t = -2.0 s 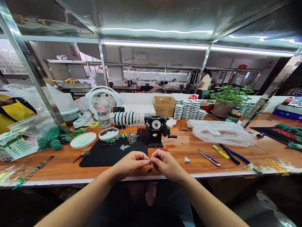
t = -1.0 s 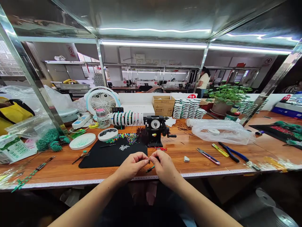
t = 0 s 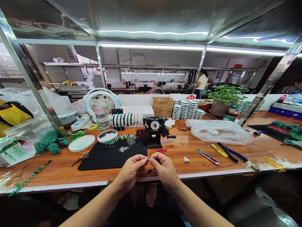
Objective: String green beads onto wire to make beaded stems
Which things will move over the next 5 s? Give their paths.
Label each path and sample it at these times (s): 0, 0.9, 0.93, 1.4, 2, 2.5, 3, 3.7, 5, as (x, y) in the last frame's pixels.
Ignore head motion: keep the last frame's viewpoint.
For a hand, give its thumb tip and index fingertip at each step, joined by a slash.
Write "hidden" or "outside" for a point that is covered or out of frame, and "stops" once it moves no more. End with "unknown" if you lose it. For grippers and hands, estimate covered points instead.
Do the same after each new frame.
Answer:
dark cord with green beads: (148, 163) (149, 165) (149, 165) (147, 162) (148, 162) (150, 160) (149, 162) (151, 168) (152, 168)
left hand: (149, 160)/(147, 163) (151, 162)/(151, 167) (151, 162)/(151, 167) (146, 159)/(145, 161) (148, 160)/(148, 163) (149, 161)/(149, 164) (148, 163)/(149, 168) (149, 166)/(151, 171) (151, 165)/(152, 170)
right hand: (149, 158)/(150, 162) (152, 159)/(151, 164) (152, 158)/(151, 164) (151, 160)/(152, 160) (150, 159)/(151, 162) (149, 164)/(151, 166) (148, 165)/(151, 167) (149, 166)/(151, 164) (152, 156)/(154, 160)

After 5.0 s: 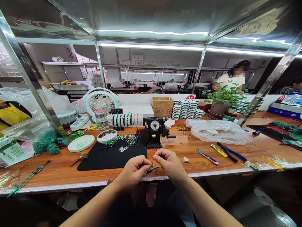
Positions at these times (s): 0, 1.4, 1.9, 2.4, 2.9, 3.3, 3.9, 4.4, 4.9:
dark cord with green beads: (151, 168) (146, 177) (146, 179) (146, 181) (147, 180) (147, 180) (147, 180) (149, 180) (145, 177)
left hand: (151, 166)/(152, 170) (147, 180)/(142, 187) (144, 180)/(141, 183) (146, 183)/(141, 186) (147, 183)/(142, 185) (146, 183)/(142, 186) (149, 181)/(142, 187) (149, 178)/(144, 186) (145, 176)/(142, 183)
right hand: (152, 156)/(154, 160) (148, 175)/(150, 181) (146, 170)/(146, 168) (144, 175)/(143, 176) (145, 174)/(144, 176) (145, 174)/(144, 176) (149, 175)/(148, 178) (151, 172)/(150, 176) (147, 176)/(150, 177)

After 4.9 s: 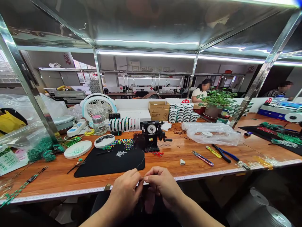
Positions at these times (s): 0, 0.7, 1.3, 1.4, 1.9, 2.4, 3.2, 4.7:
dark cord with green beads: (143, 180) (140, 174) (142, 179) (142, 182) (144, 180) (146, 182) (144, 182) (145, 198)
left hand: (142, 179)/(140, 187) (142, 175)/(140, 186) (146, 181)/(141, 191) (145, 184)/(140, 194) (147, 179)/(141, 190) (145, 181)/(140, 187) (147, 185)/(140, 191) (149, 201)/(141, 209)
right hand: (145, 179)/(148, 180) (141, 174)/(140, 177) (144, 180)/(142, 179) (146, 184)/(144, 182) (148, 174)/(147, 178) (145, 177)/(146, 179) (145, 185)/(147, 185) (147, 199)/(149, 197)

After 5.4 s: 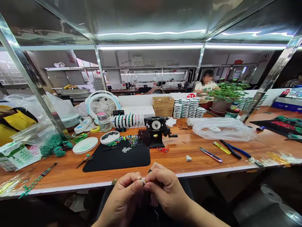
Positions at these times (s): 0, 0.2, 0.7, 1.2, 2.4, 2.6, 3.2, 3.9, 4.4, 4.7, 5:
dark cord with green beads: (143, 182) (144, 177) (145, 182) (143, 185) (146, 189) (147, 190) (148, 189) (148, 188) stops
left hand: (143, 181)/(141, 186) (144, 178)/(144, 180) (141, 186)/(143, 186) (138, 185)/(142, 188) (147, 181)/(144, 194) (147, 181)/(143, 194) (148, 182)/(145, 195) (146, 183)/(147, 194) (148, 183)/(148, 196) (148, 183)/(149, 194) (148, 182)/(149, 193)
right hand: (145, 183)/(146, 190) (146, 178)/(144, 186) (150, 184)/(146, 184) (147, 187)/(143, 191) (150, 189)/(148, 200) (151, 190)/(150, 201) (149, 188)/(149, 199) (149, 186)/(147, 195) (149, 189)/(149, 200) (149, 186)/(150, 201) (150, 186)/(150, 196)

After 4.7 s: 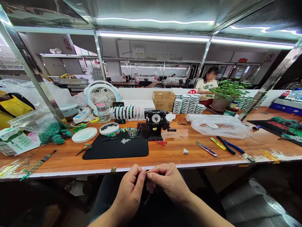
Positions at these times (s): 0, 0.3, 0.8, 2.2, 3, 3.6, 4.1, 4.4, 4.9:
left hand: (146, 171)/(146, 181) (146, 171)/(146, 181) (144, 171)/(143, 181) (145, 169)/(145, 179) (146, 169)/(146, 180) (146, 170)/(146, 180) (145, 169)/(144, 178) (147, 166)/(143, 177) (147, 177)/(145, 189)
right hand: (147, 174)/(147, 187) (148, 174)/(147, 183) (149, 172)/(148, 182) (150, 171)/(148, 181) (150, 172)/(150, 180) (152, 172)/(151, 177) (153, 170)/(152, 177) (161, 159)/(157, 156) (145, 188)/(147, 184)

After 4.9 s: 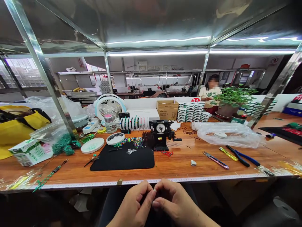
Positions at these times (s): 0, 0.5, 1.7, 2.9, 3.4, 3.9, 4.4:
dark cord with green beads: hidden hidden (154, 184) hidden hidden hidden (154, 168)
blue and black pliers: (239, 156) (239, 156) (239, 156) (239, 156) (235, 146) (244, 150) (190, 175)
left hand: (154, 191)/(153, 204) (149, 202)/(145, 215) (150, 194)/(155, 180) unknown
right hand: (153, 203)/(155, 199) (147, 207)/(151, 212) (157, 183)/(156, 188) (152, 191)/(153, 189) (240, 156)/(239, 150) (247, 154)/(250, 156) (199, 180)/(197, 191)

